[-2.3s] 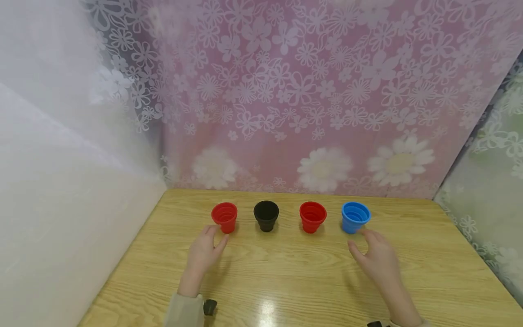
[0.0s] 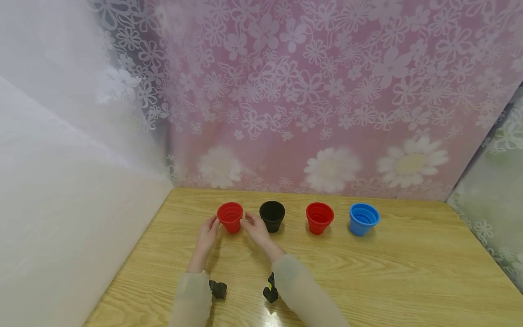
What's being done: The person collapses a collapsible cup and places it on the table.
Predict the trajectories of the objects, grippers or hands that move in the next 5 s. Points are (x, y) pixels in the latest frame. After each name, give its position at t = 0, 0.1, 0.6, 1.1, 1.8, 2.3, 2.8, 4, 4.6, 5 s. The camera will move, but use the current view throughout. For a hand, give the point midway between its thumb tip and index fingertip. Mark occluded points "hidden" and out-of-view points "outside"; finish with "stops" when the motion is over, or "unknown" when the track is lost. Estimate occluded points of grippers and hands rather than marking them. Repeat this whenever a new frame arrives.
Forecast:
red collapsible cup: (230, 217) (231, 217) (233, 218) (259, 219) (293, 220) (299, 224) (300, 230) (300, 240) stops
left hand: (224, 217) (225, 217) (229, 220) (254, 222) (287, 221) (291, 222) (291, 222) (292, 226) (291, 226) (296, 223)
right hand: (249, 215) (248, 216) (249, 220) (273, 224) (309, 222) (316, 220) (317, 220) (317, 224) (313, 220) (317, 224)

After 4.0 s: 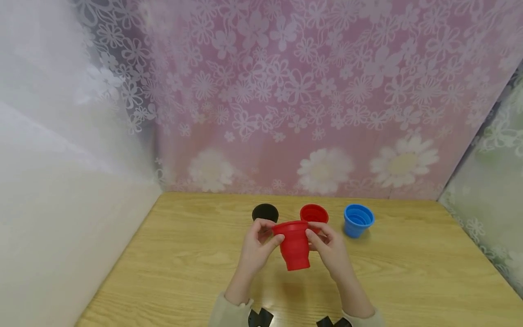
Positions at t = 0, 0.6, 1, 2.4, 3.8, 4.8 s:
red collapsible cup: (294, 244) (295, 243) (296, 243) (293, 251) (291, 253) (289, 256)
left hand: (285, 230) (285, 230) (290, 227) (290, 239) stops
right hand: (311, 227) (307, 223) (311, 227) (305, 235) (302, 236) (299, 240)

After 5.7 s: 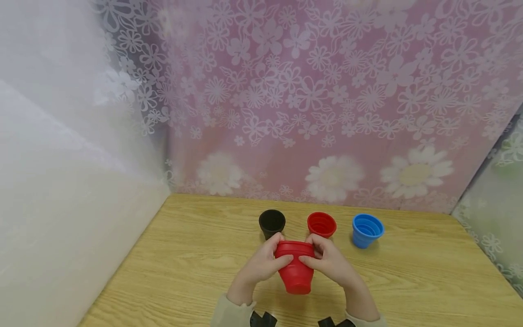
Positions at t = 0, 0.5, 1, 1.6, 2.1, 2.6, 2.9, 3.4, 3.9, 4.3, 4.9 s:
red collapsible cup: (296, 266) (296, 263) (295, 257) (302, 247) (300, 245) (301, 244) (305, 240) (303, 240) (300, 241) (296, 239) (293, 234)
left hand: (296, 253) (295, 249) (295, 244) (295, 235) (293, 235) (296, 234) (299, 235) (297, 235) (296, 235) (291, 233) (288, 230)
right hand: (306, 255) (305, 251) (303, 248) (313, 240) (313, 240) (314, 237) (319, 234) (317, 234) (314, 232) (311, 232) (309, 231)

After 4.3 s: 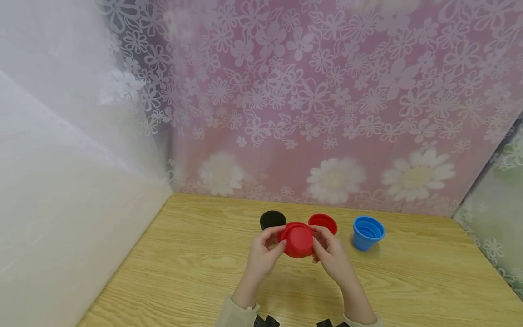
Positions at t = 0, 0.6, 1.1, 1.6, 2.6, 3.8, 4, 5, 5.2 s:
left hand: (292, 234) (289, 230) (290, 233) (292, 239) (287, 225) (283, 227) (284, 228) (289, 233) (289, 229)

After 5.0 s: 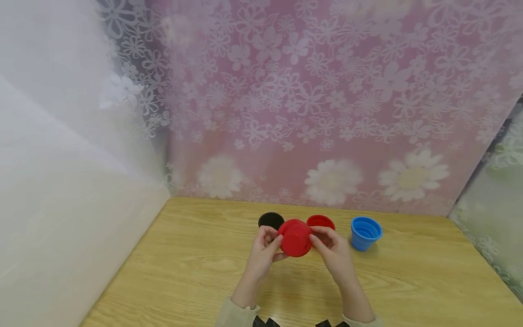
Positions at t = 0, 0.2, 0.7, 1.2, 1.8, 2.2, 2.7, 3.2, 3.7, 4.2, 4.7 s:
red collapsible cup: (295, 238) (295, 237) (295, 240) (293, 244) (291, 246) (295, 244) (299, 247) (300, 250) (298, 251) stops

